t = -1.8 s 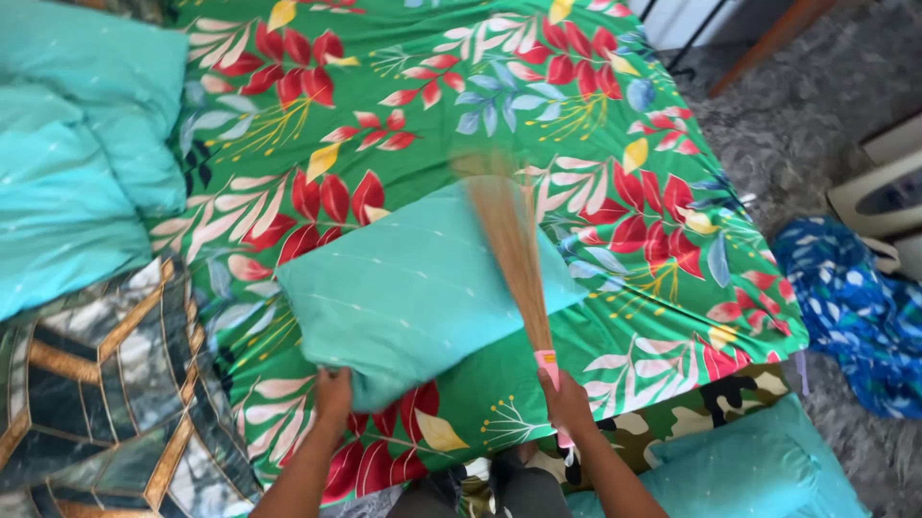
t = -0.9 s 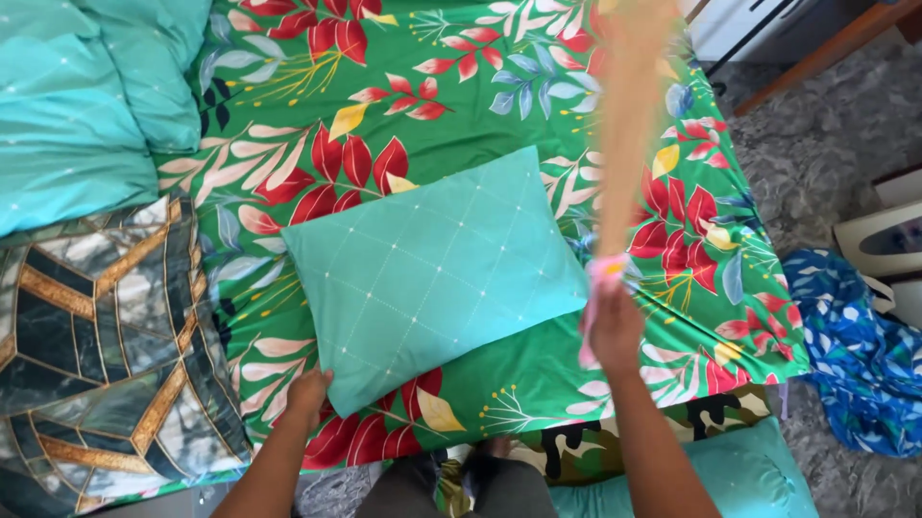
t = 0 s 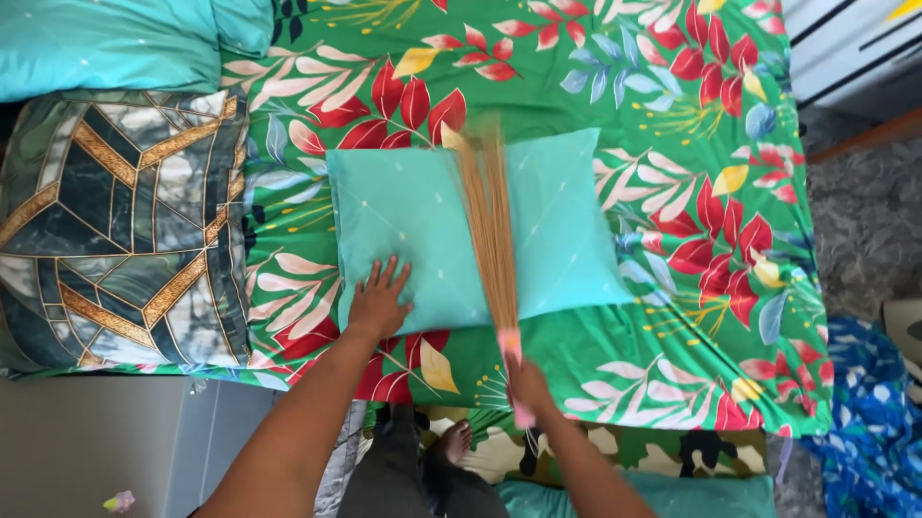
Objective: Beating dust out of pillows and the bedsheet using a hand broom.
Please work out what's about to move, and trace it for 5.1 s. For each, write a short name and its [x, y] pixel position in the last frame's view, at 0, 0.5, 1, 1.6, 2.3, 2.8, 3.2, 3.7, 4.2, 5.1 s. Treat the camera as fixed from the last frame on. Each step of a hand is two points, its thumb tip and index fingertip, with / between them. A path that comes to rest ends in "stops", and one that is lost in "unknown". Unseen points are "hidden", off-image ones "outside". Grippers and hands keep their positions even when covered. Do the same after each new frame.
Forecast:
straw hand broom with pink handle: [498, 273] [617, 195] [654, 135] [569, 133] [500, 254] [525, 246] [654, 294] [566, 251] [668, 273] [621, 223]
left hand: [409, 311]/[407, 267] [400, 319]/[399, 274] [391, 325]/[389, 280] [372, 320]/[371, 299] [427, 284]/[415, 231] [421, 300]/[407, 245] [437, 302]/[411, 243] [443, 287]/[421, 226] [458, 279]/[448, 226] [437, 284]/[425, 236]
right hand: [510, 350]/[512, 364] [523, 314]/[525, 299] [547, 244]/[529, 252] [514, 251]/[500, 256] [542, 348]/[551, 360] [540, 352]/[545, 357] [628, 360]/[619, 393] [592, 333]/[589, 334] [572, 372]/[579, 370] [592, 316]/[576, 338]

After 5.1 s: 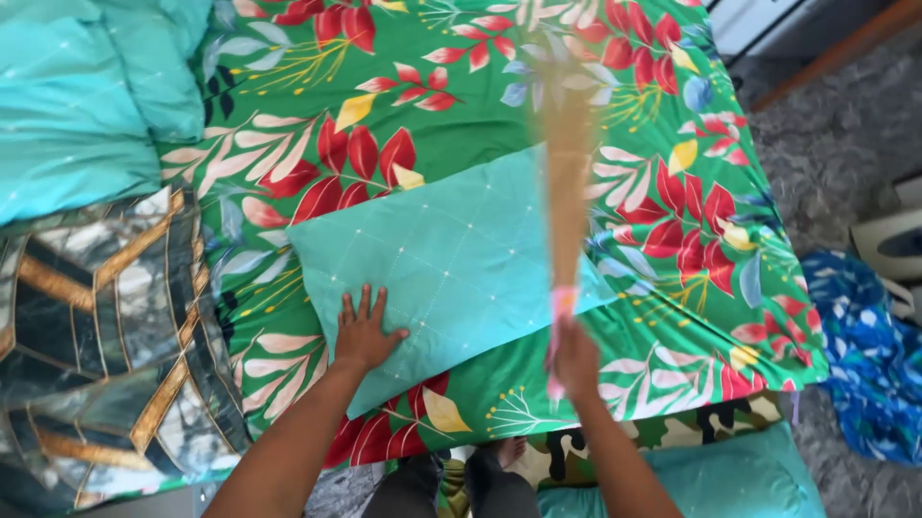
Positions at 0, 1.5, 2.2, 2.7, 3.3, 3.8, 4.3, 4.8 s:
teal pillow with diamond pattern: [444, 270] [425, 264] [436, 271] [457, 236] [528, 191] [574, 190] [541, 154] [522, 159]
straw hand broom with pink handle: [566, 223] [491, 283] [628, 343] [659, 269] [501, 173] [491, 166] [598, 90] [645, 122]
left hand: [408, 330]/[382, 285] [325, 333]/[328, 342] [308, 253]/[300, 273] [352, 129]/[349, 131] [469, 168]/[449, 155] [479, 132]/[476, 112] [488, 60]/[484, 36] [450, 40]/[446, 21]
right hand: [565, 321]/[556, 345] [537, 366]/[539, 362] [618, 437]/[620, 403] [614, 392]/[618, 410] [558, 322]/[560, 324] [557, 322]/[559, 319] [603, 284]/[596, 274] [626, 282]/[609, 278]

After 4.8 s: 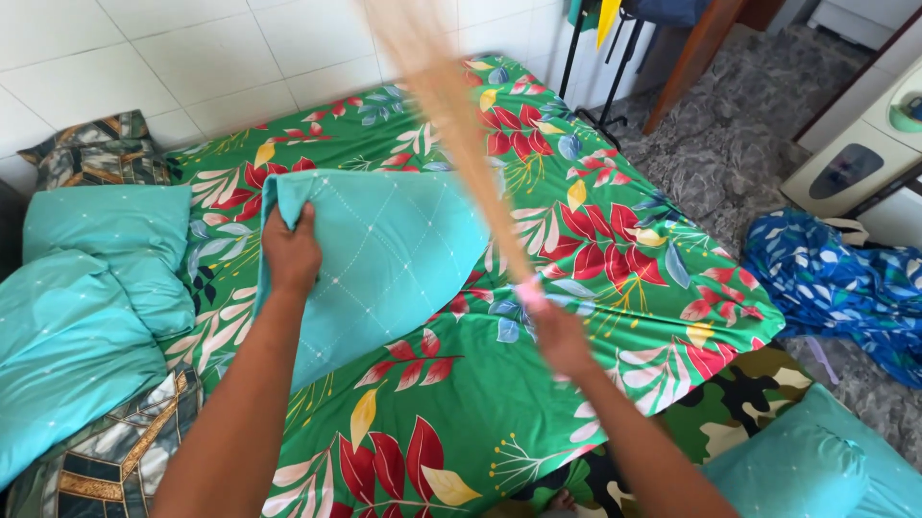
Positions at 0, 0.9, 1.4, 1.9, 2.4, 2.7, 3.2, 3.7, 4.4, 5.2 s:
teal pillow with diamond pattern: [377, 259] [431, 382] [428, 389] [425, 342] [420, 332] [408, 338] [389, 317] [399, 238] [402, 321] [364, 317]
straw hand broom with pink handle: [487, 194] [557, 352] [489, 346] [570, 371] [554, 384] [451, 333] [415, 301] [477, 252] [521, 339] [503, 329]
left hand: [308, 206]/[303, 196] [399, 514]/[413, 472] [353, 408]/[358, 407] [369, 260]/[374, 260] [352, 228]/[359, 244] [338, 224]/[347, 237] [310, 193]/[315, 204] [397, 81]/[396, 86] [376, 349]/[383, 339] [305, 207]/[303, 220]
right hand: [534, 313]/[528, 315] [604, 420]/[620, 438] [551, 429]/[558, 448] [595, 427]/[602, 458] [579, 463]/[575, 447] [529, 453]/[520, 458] [487, 412]/[488, 435] [513, 369]/[504, 397] [548, 402]/[549, 435] [547, 395]/[553, 425]

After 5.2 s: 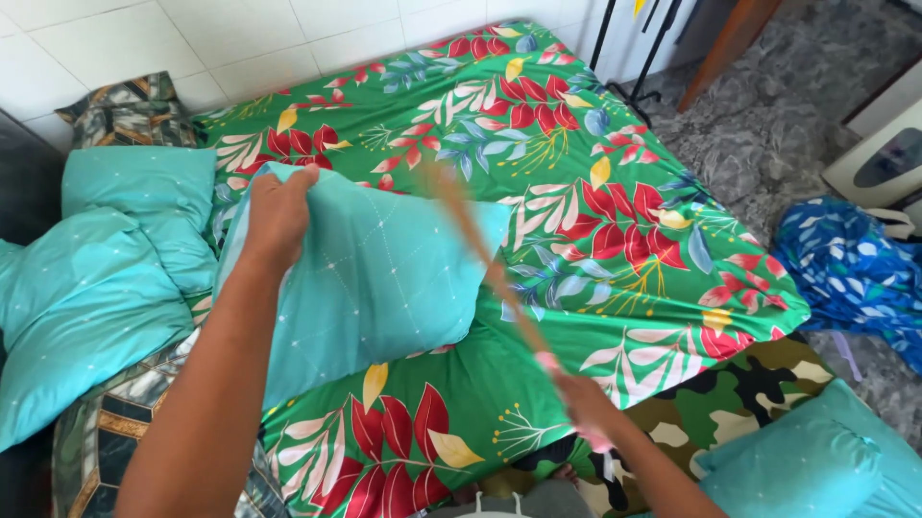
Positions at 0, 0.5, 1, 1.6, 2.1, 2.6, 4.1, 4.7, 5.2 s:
teal pillow with diamond pattern: [367, 281] [386, 247] [399, 194] [381, 222] [395, 227] [396, 260] [409, 361] [399, 364] [371, 344]
straw hand broom with pink handle: [511, 302] [477, 252] [471, 215] [477, 256] [438, 207] [444, 266] [418, 241] [507, 285] [518, 296]
left hand: [310, 171]/[309, 184] [334, 69]/[329, 99] [359, 66]/[360, 78] [298, 163]/[299, 165] [335, 164]/[330, 167] [334, 220]/[310, 224] [312, 436]/[318, 446] [272, 407]/[272, 412] [244, 333]/[247, 334]
right hand: [553, 370]/[559, 400] [537, 348]/[531, 371] [546, 326]/[545, 356] [525, 351]/[524, 369] [489, 263]/[497, 291] [509, 307]/[534, 333] [473, 323]/[490, 330] [545, 345]/[565, 363] [544, 355]/[558, 371]

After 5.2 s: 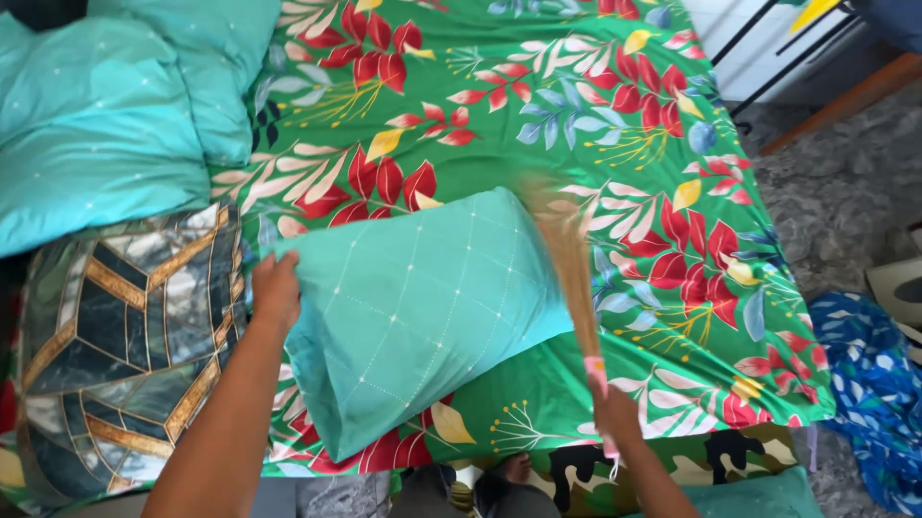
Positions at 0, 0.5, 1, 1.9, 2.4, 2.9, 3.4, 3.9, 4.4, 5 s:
teal pillow with diamond pattern: [421, 309] [471, 248] [479, 268] [431, 251] [472, 252] [467, 242] [509, 253] [498, 252] [523, 248] [501, 260]
straw hand broom with pink handle: [581, 309] [586, 297] [611, 291] [513, 314] [584, 287] [591, 281] [640, 312] [628, 317] [611, 279] [581, 307]
left hand: [292, 253]/[293, 253] [497, 79]/[482, 103] [503, 126]/[488, 139] [395, 88]/[400, 88] [450, 131]/[451, 140] [459, 133]/[471, 127] [523, 195]/[497, 213] [488, 174]/[468, 184] [472, 81]/[473, 90] [440, 164]/[414, 167]
right hand: [588, 381]/[593, 400] [590, 386]/[576, 417] [618, 374]/[598, 399] [507, 378]/[494, 396] [575, 350]/[563, 382] [595, 342]/[588, 375] [629, 372]/[606, 401] [615, 376]/[604, 386] [623, 369]/[604, 387] [608, 403]/[605, 441]

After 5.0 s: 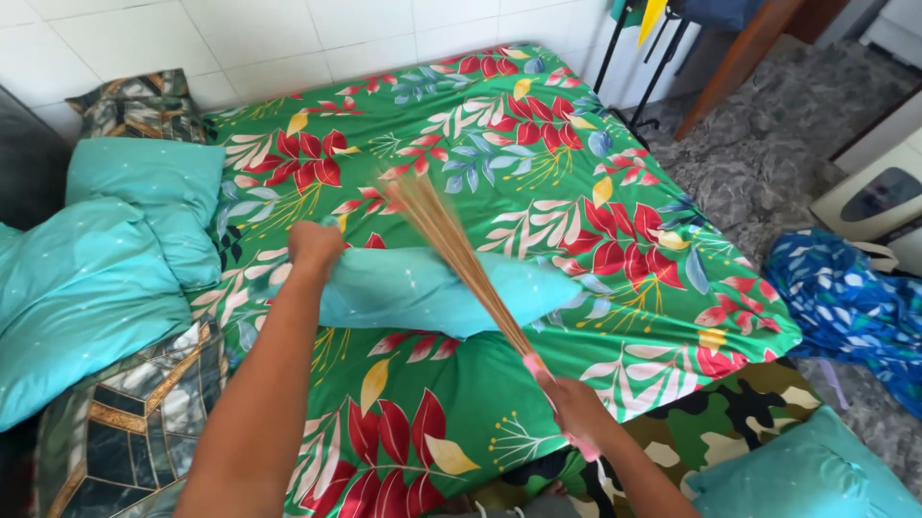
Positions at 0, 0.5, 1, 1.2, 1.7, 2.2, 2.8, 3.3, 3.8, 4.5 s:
teal pillow with diamond pattern: [425, 291] [383, 264] [380, 304] [372, 313] [367, 235] [381, 278] [405, 269] [400, 270] [362, 355] [354, 364]
straw hand broom with pink handle: [493, 302] [506, 312] [440, 303] [443, 295] [428, 249] [421, 311] [530, 339] [509, 293] [485, 321] [384, 350]
left hand: [343, 230]/[324, 239] [316, 121]/[324, 123] [331, 223]/[320, 222] [301, 204]/[297, 217] [273, 169]/[274, 160] [283, 227]/[290, 226] [333, 190]/[349, 192] [349, 256]/[356, 245] [263, 408]/[262, 409] [228, 383]/[221, 407]
right hand: [541, 374]/[554, 410] [535, 359]/[541, 392] [491, 378]/[487, 403] [488, 366]/[495, 397] [476, 331]/[492, 362] [484, 393]/[485, 394] [542, 387]/[544, 417] [536, 366]/[542, 402] [519, 382]/[530, 409] [456, 405]/[469, 392]

